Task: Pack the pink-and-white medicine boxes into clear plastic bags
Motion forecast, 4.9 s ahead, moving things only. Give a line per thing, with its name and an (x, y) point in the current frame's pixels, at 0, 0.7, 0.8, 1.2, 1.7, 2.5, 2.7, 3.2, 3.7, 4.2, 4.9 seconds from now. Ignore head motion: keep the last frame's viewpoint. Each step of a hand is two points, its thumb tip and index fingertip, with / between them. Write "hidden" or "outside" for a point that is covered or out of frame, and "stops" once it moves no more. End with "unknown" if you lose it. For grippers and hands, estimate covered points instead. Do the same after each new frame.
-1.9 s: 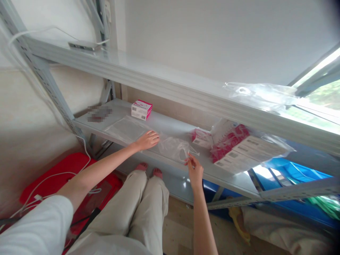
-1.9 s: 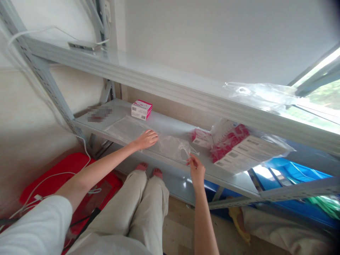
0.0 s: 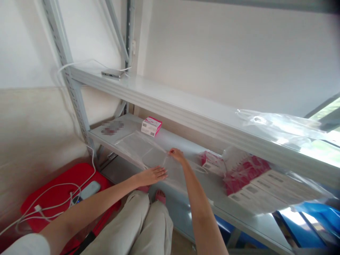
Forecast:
clear plastic bag: (181, 177) (176, 172) (174, 170) (159, 160) (141, 152) (133, 148) (132, 147) (130, 146) (131, 148) (132, 146) (137, 149)
left hand: (159, 178)/(168, 178) (154, 177)/(152, 167) (155, 178)/(150, 167) (150, 170)/(150, 168) (131, 156)/(131, 160) (109, 148)/(109, 148) (112, 146)/(113, 145) (111, 146)/(108, 146) (111, 146)/(109, 146) (114, 148)/(110, 147) (116, 149)/(112, 149)
right hand: (169, 153)/(169, 154) (174, 148)/(172, 144) (174, 145)/(171, 141) (162, 133)/(160, 129) (143, 128)/(142, 127) (133, 128)/(132, 127) (130, 127)/(128, 126) (128, 128)/(126, 129) (130, 129)/(130, 129) (135, 129)/(136, 129) (160, 143)/(157, 143)

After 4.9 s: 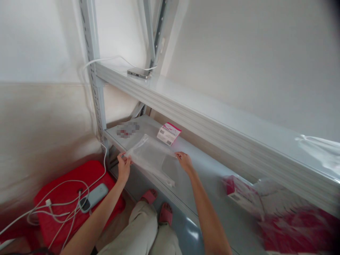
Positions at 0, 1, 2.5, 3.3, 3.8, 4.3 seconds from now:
left hand: (130, 156)/(125, 154) (126, 155)/(126, 154) (155, 149)/(156, 144) (144, 145)/(147, 140) (150, 148)/(152, 141) (147, 147)/(150, 141)
right hand: (177, 155)/(173, 154) (165, 182)/(166, 174) (175, 184)/(177, 172) (154, 183)/(158, 171) (156, 185)/(160, 173) (155, 186)/(159, 173)

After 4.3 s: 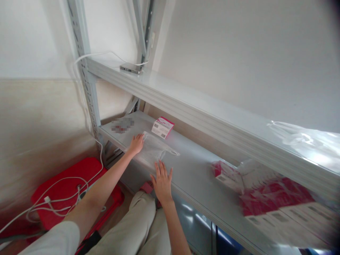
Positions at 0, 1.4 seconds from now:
right hand: (152, 174)/(155, 162) (153, 145)/(157, 139)

